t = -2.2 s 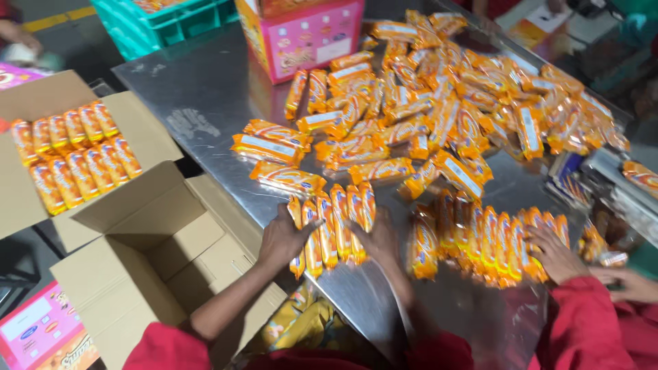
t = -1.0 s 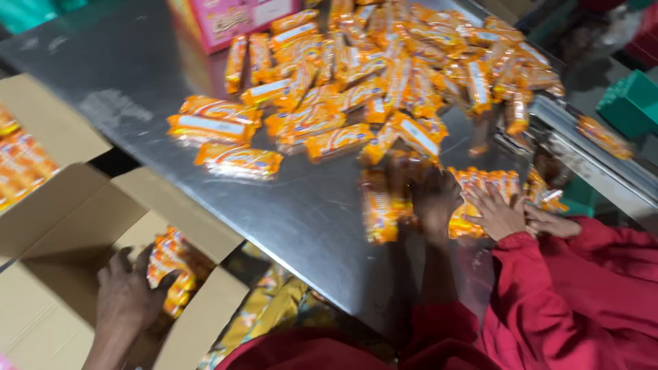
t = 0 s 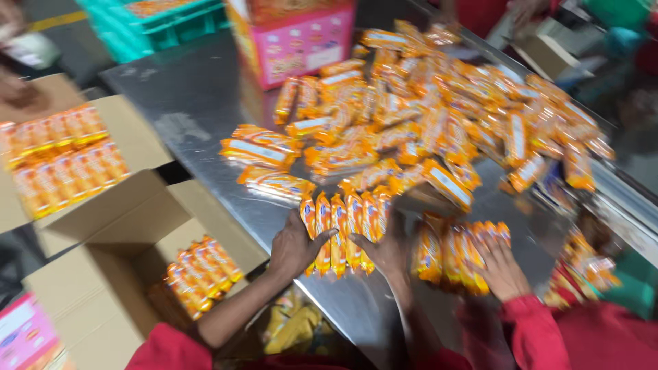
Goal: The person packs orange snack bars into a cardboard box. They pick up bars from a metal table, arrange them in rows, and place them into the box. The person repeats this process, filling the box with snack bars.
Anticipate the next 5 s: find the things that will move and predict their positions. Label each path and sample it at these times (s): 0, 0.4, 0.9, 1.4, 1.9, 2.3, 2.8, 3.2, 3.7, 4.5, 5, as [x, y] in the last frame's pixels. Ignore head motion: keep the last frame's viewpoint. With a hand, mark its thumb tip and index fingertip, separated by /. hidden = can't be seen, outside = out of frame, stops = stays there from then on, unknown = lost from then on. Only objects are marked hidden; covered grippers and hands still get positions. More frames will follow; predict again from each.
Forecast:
bunch of orange snack bars: [344, 232] [142, 214] [145, 232] [165, 230] [178, 229] [186, 235] stops
bunch of orange snack bars: hidden hidden hidden hidden hidden [295, 193] [319, 194] [336, 176] [321, 192] [341, 225] [318, 215]
left hand: [334, 229]/[297, 210] [145, 232]/[78, 228] [117, 250]/[96, 233] [176, 262]/[165, 241] [177, 262]/[174, 248] [281, 240]/[264, 214] [329, 221]/[316, 185] [329, 186]/[330, 164] [335, 216]/[322, 188] [332, 246]/[304, 201] [313, 226]/[280, 193]
right hand: [349, 235]/[394, 197] [204, 207]/[208, 171] [184, 212]/[177, 189] [202, 237]/[172, 220] [194, 184]/[185, 173] [284, 192]/[293, 171] [364, 189]/[385, 168] [353, 191]/[376, 169] [340, 213]/[362, 204] [392, 229]/[393, 220] [365, 195]/[379, 180]

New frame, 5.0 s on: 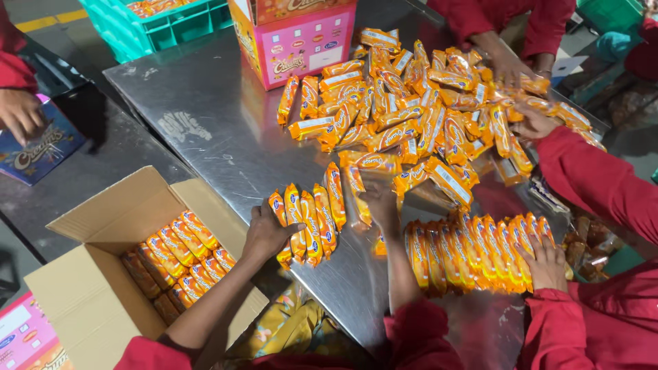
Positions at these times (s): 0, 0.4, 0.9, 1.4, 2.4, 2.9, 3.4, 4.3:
bunch of orange snack bars: [308, 219] [313, 221] [175, 262] [216, 273] [205, 281] stops
bunch of orange snack bars: [437, 255] [437, 255] [437, 255] [437, 255] [391, 240] [353, 231] [127, 233] [162, 233]
left hand: [303, 229]/[269, 197] [305, 232]/[271, 207] [141, 283]/[102, 284] [195, 290]/[184, 273] [372, 241]/[341, 215] [334, 249]/[306, 214] [126, 255]/[66, 253] [175, 264]/[170, 255]
right hand: [354, 198]/[369, 183] [330, 217]/[351, 203] [205, 259]/[213, 211] [358, 232]/[375, 207] [401, 236]/[429, 224] [360, 246]/[397, 215] [191, 221]/[198, 182] [203, 255]/[165, 226]

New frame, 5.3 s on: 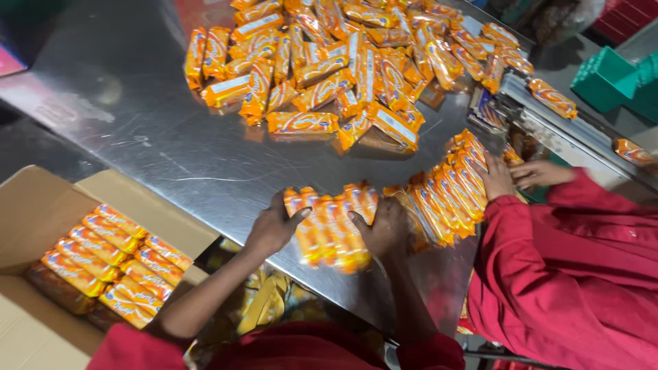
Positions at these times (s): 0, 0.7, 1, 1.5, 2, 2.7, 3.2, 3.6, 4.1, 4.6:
bunch of orange snack bars: [331, 226] [118, 257] [135, 277] [137, 288] [126, 285] stops
bunch of orange snack bars: [432, 211] [432, 211] [432, 211] [388, 203] [346, 195] [275, 199] [65, 236] [78, 230] [82, 219] [95, 218]
left hand: [306, 214]/[278, 192] [58, 292]/[1, 307] [100, 287]/[45, 276] [120, 274]/[98, 284] [192, 221]/[172, 201] [240, 196]/[196, 183] [10, 266]/outside [26, 261]/outside [30, 243]/outside [13, 227]/outside
right hand: [354, 215]/[384, 201] [144, 248]/[137, 201] [112, 268]/[95, 240] [122, 267]/[104, 235] [372, 174]/[390, 162] [275, 199]/[302, 164] [89, 220]/[75, 180] [89, 224]/[63, 185] [37, 227]/[70, 183] [96, 227]/[128, 187]

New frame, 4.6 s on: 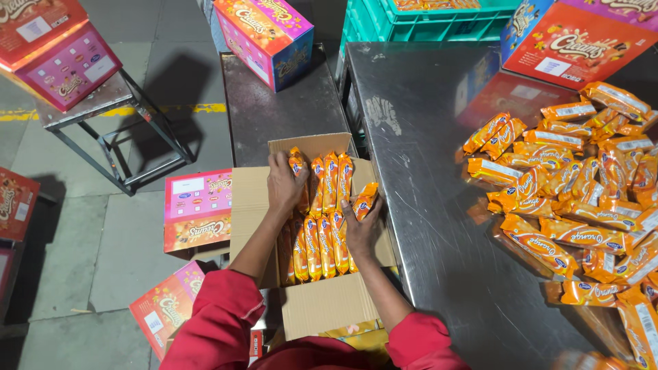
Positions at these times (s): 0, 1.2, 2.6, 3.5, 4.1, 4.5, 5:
bunch of orange snack bars: [327, 183] [303, 184] [303, 176] [314, 174] [313, 184] [324, 182] [310, 183]
bunch of orange snack bars: [547, 336] [547, 336] [547, 336] [547, 336] [547, 336] outside [478, 332]
left hand: [307, 163]/[290, 155] [330, 226]/[307, 206] [312, 194]/[298, 159] [291, 176]/[291, 171] [299, 184]/[291, 185] [326, 184]/[321, 178] [493, 320]/[473, 276]
right hand: [344, 201]/[376, 190] [259, 186]/[277, 163] [317, 192]/[314, 160] [323, 187]/[307, 158] [314, 202]/[308, 179] [590, 353]/[572, 335] [513, 345]/[530, 343]

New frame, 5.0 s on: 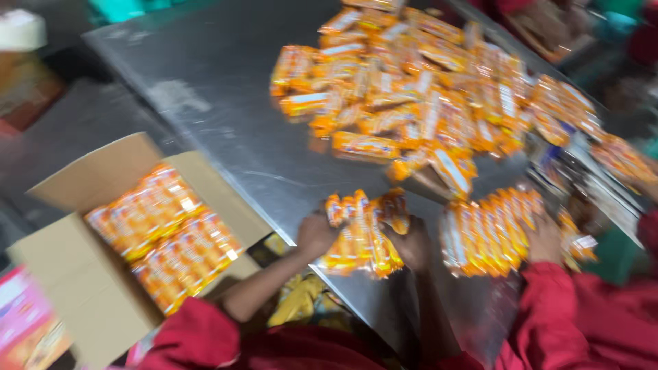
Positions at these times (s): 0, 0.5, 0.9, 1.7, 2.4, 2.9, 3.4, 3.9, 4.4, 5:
printed cardboard box: [139, 247] [139, 247] [139, 247] [139, 247] [139, 247] [139, 247] [139, 247] [176, 239] [148, 156] [91, 111]
printed cardboard box: [26, 319] [26, 319] [26, 319] [26, 319] [26, 319] [26, 319] [26, 319] [26, 319] [26, 319] [19, 299]
bunch of orange snack bars: [362, 234] [188, 223] [174, 262] [177, 258] [177, 258] [177, 258] [177, 258] [172, 264] [134, 172] [72, 134]
bunch of orange snack bars: [478, 236] [478, 236] [478, 236] [427, 256] [253, 174] [152, 189] [157, 207] [151, 203] [79, 132] [41, 85]
left hand: [352, 220]/[326, 195] [151, 238]/[103, 241] [161, 242]/[130, 227] [347, 288]/[340, 242] [231, 212]/[174, 204] [123, 195]/[94, 200] [159, 205]/[132, 196] [231, 311]/[194, 266] [150, 211]/[141, 185] [53, 303]/[66, 310]
right hand: [380, 228]/[393, 218] [220, 221]/[236, 177] [163, 236]/[161, 205] [459, 240]/[487, 236] [267, 204]/[313, 151] [172, 180]/[174, 150] [167, 190]/[169, 168] [147, 124]/[154, 140] [185, 100]/[197, 117] [228, 159]/[229, 135]

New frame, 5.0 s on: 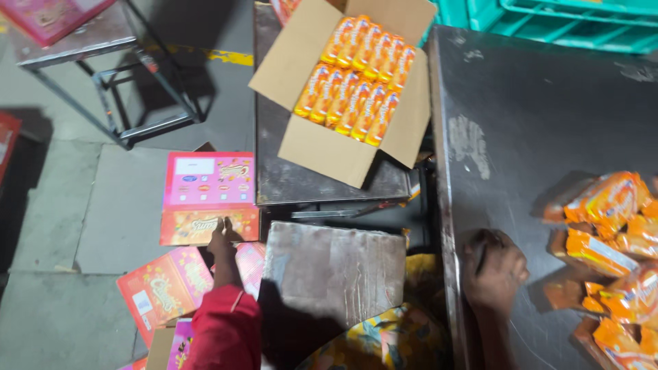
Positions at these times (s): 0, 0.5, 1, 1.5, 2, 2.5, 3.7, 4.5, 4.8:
printed cardboard box: [210, 198] [102, 247] [364, 288] [347, 249] [391, 288] [401, 289] stops
bunch of orange snack bars: outside outside outside outside outside outside [502, 351] [376, 287] [376, 287]
left hand: [219, 211]/[219, 220] [132, 259]/[121, 259] [310, 290]/[278, 251] [284, 266]/[290, 264] [335, 280]/[309, 249] [419, 312]/[428, 282] outside/[452, 314] [342, 307]/[340, 257] [446, 358]/[455, 313]
right hand: [467, 250]/[489, 231] [469, 247]/[488, 231] [383, 314]/[409, 264] [393, 300]/[396, 285] outside/[409, 357] outside outside outside outside

